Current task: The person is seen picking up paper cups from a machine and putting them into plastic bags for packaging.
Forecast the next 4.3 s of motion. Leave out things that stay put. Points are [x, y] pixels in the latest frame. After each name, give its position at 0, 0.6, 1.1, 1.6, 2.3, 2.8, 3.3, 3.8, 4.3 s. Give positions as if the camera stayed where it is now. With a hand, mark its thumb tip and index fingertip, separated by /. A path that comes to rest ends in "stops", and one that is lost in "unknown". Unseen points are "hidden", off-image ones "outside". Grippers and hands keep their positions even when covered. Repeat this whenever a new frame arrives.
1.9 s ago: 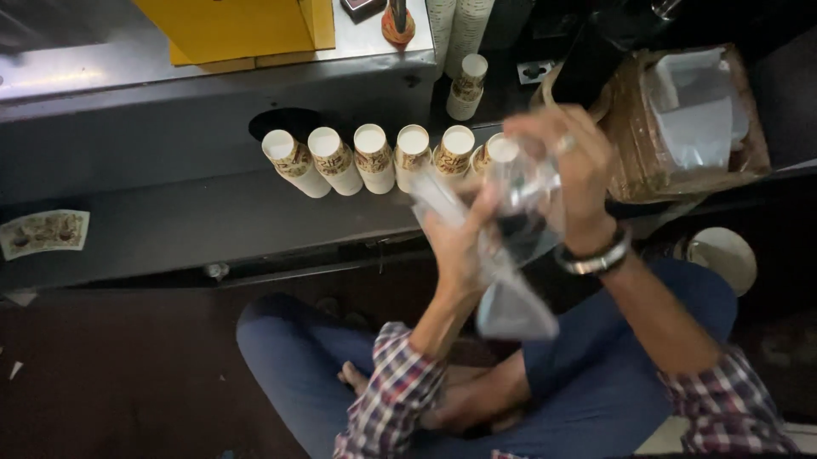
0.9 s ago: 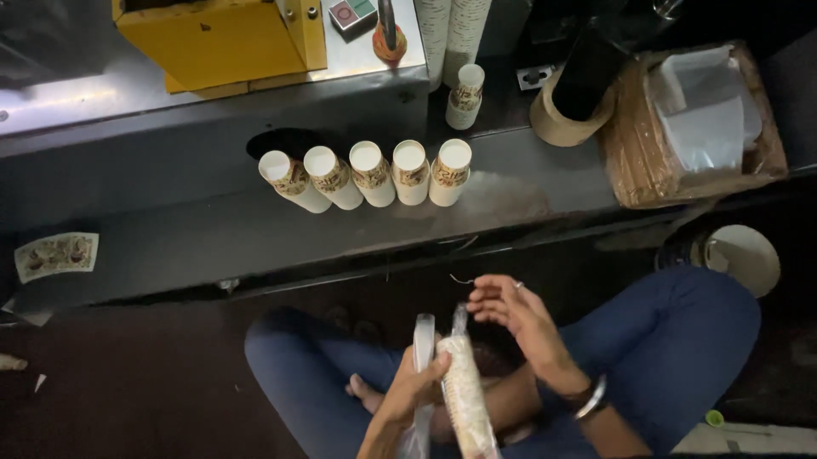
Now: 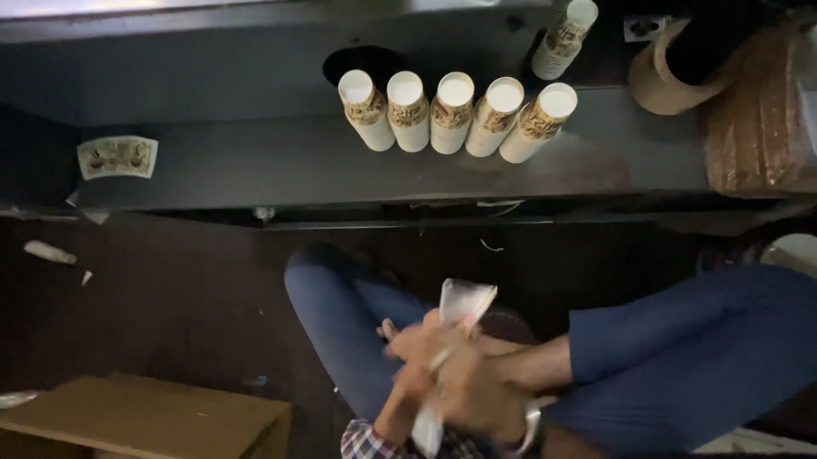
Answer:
bundle of clear plastic bags: [447, 357] [456, 349] [461, 331] [431, 376] [529, 239] [484, 270] [451, 351] [435, 387] [445, 388]
stack of printed paper cups: [537, 122] [537, 122] [537, 122] [537, 122] [544, 138] [460, 355] [489, 374] [470, 321] hidden
clear plastic bag: hidden [524, 297] [462, 305] [488, 339] [557, 76] [465, 350] [490, 365] [469, 321] hidden
left hand: [466, 322]/[476, 330] [515, 360]/[501, 303] [482, 281]/[486, 283] [501, 339]/[501, 341] [523, 155]/[524, 149] [508, 277]/[506, 278] [485, 340]/[493, 323] [457, 324]/[456, 301] [489, 325]/[492, 321]
right hand: [404, 383]/[395, 366] [575, 265]/[570, 270] [524, 278]/[512, 267] [499, 348]/[497, 350] [565, 104]/[560, 90] [504, 332]/[490, 331] [525, 302]/[513, 279] [527, 297]/[532, 291] [483, 312]/[494, 274]

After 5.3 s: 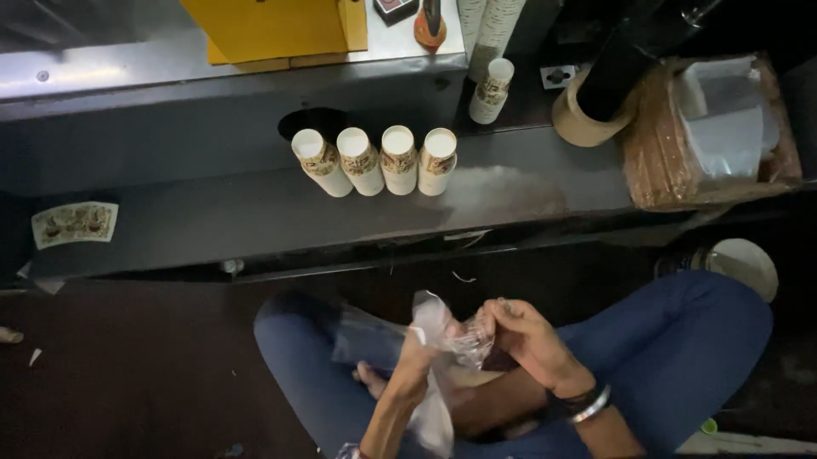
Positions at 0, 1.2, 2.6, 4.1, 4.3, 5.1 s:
bundle of clear plastic bags: [431, 372] [454, 321] [403, 341] [417, 318] [411, 343] [428, 352]
stack of printed paper cups: [437, 161] [476, 265] hidden hidden hidden hidden
clear plastic bag: [421, 338] [476, 265] hidden hidden hidden hidden
clear plastic bag: hidden hidden hidden [479, 363] [437, 282] [463, 339]
left hand: [446, 340]/[445, 320] [442, 257]/[445, 253] [429, 330]/[408, 296] [429, 314]/[442, 312] [422, 324]/[429, 317] [441, 324]/[445, 315]
right hand: [497, 301]/[494, 328] [474, 230]/[469, 216] outside/[307, 400] [533, 336]/[533, 356] [510, 299]/[506, 284] [490, 302]/[482, 316]

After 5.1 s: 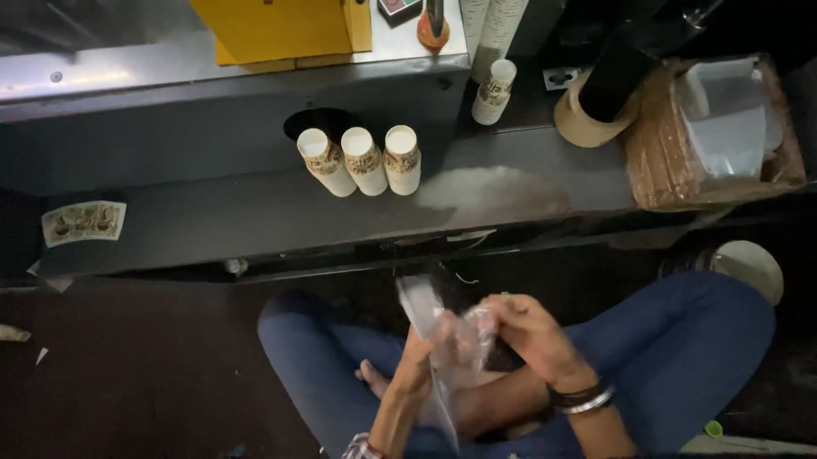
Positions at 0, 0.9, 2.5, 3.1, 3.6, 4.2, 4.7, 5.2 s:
bundle of clear plastic bags: [431, 351] [396, 254] [392, 363] [408, 336] [401, 308] [403, 306] [369, 330] [427, 390]
stack of printed paper cups: [402, 159] [402, 159] [435, 346] hidden hidden hidden hidden hidden
clear plastic bag: [466, 338] [439, 210] [430, 355] hidden hidden hidden hidden hidden
long stack of printed paper cups: hidden hidden hidden hidden hidden outside [455, 305] [509, 312]
left hand: [444, 323]/[449, 314] [398, 206]/[405, 195] [421, 328]/[425, 325] [409, 296]/[425, 296] [400, 286]/[415, 287] [415, 288]/[427, 285] [378, 294]/[368, 253] [468, 378]/[463, 329]
right hand: [493, 301]/[486, 315] [426, 174]/[417, 158] [444, 323]/[438, 289] [654, 150]/[643, 137] unknown

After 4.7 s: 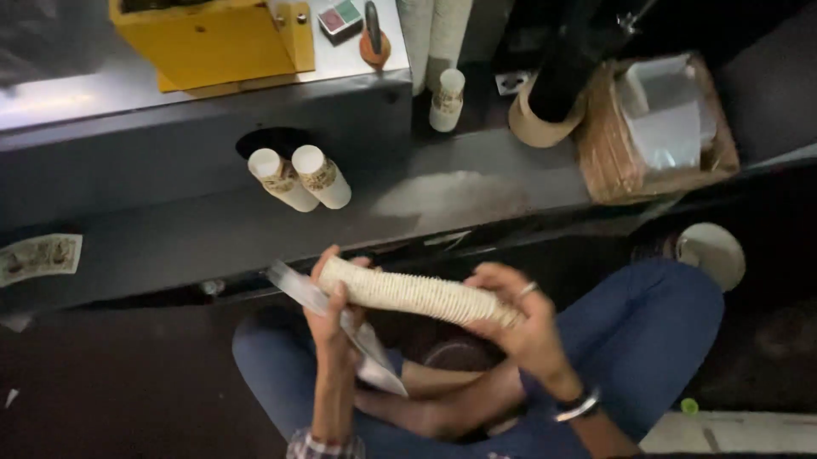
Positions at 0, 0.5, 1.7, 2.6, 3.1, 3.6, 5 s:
bundle of clear plastic bags: [338, 325] [398, 383] [408, 413] [406, 383] [404, 384] [378, 427] [368, 406]
long stack of printed paper cups: [419, 296] [471, 301] [471, 320] [458, 328] [455, 328] [446, 342] [425, 371]
left hand: [344, 288]/[336, 253] [436, 367]/[432, 323] [474, 403]/[452, 324] [430, 376]/[450, 322] [425, 372]/[449, 322] [440, 405]/[433, 345] [425, 390]/[416, 339]
right hand: [468, 327]/[479, 273] [497, 283]/[503, 236] [499, 277]/[472, 258] [479, 305]/[465, 270] [475, 309]/[465, 270] [453, 333]/[451, 304] [488, 184]/[500, 155]

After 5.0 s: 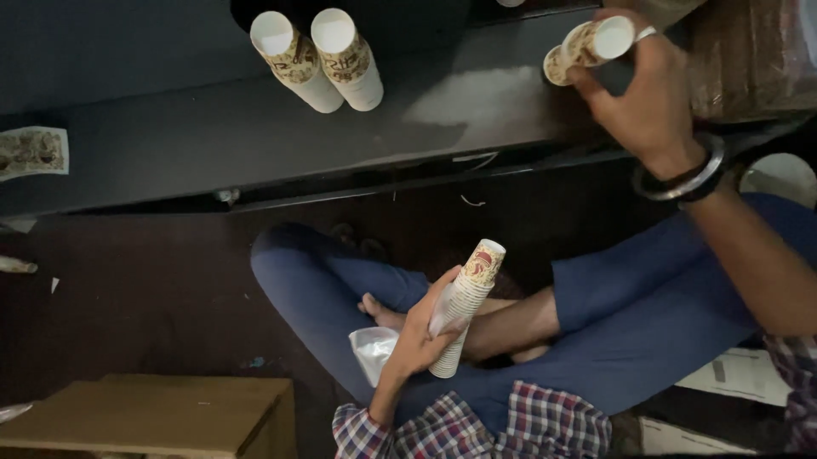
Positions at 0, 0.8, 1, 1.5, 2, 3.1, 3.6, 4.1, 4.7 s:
bundle of clear plastic bags: [402, 338] [408, 356] [406, 351] [403, 357] [396, 356] [408, 363] [419, 311] [400, 273] [396, 266]
long stack of printed paper cups: [465, 306] [478, 287] [476, 287] [474, 282] [461, 298] [464, 296] [470, 229] [439, 58] [376, 54]
left hand: [464, 325]/[456, 271] [463, 332]/[459, 283] [463, 334]/[454, 273] [460, 332]/[451, 282] [460, 325]/[446, 278] [451, 348]/[441, 293] [435, 294]/[449, 245] [387, 238]/[414, 213] [383, 234]/[414, 212]
right hand: [573, 77]/[601, 31] [487, 282]/[475, 265] [488, 286]/[474, 257] [498, 271]/[490, 237] [548, 236]/[552, 186] [468, 291]/[467, 259] [461, 249]/[454, 210] [413, 119]/[435, 76] [357, 82]/outside

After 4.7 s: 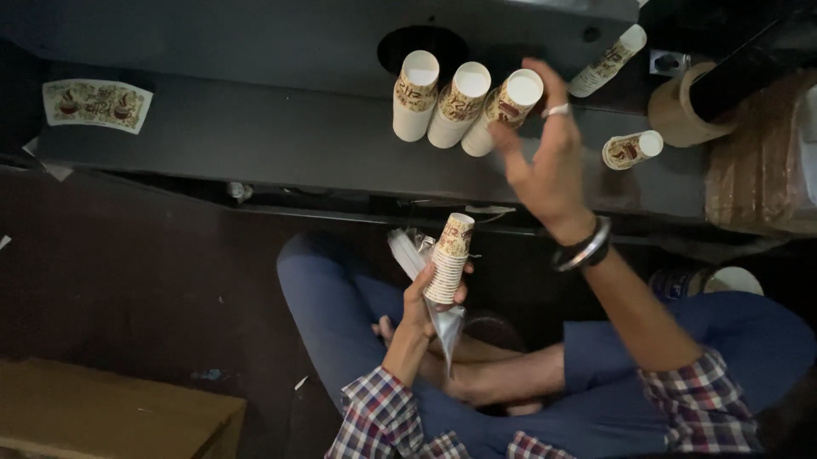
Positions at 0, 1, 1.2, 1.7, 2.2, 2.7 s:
bundle of clear plastic bags: [431, 296] [469, 318] [465, 305] [440, 298] stops
short stack of printed paper cups: [448, 259] [491, 280] [543, 222] [654, 25] [629, 101] [575, 114]
short stack of printed paper cups: [606, 61] [606, 61] [606, 61] [606, 61] [587, 142] [541, 150]
left hand: [428, 263]/[457, 249] [453, 246]/[497, 248] [472, 260]/[500, 257] [446, 252]/[455, 249] stops
right hand: [487, 129]/[528, 73] [475, 297]/[501, 245] [516, 246]/[543, 197] [612, 54]/[649, 39] [581, 143]/[625, 97] [538, 149]/[577, 88]

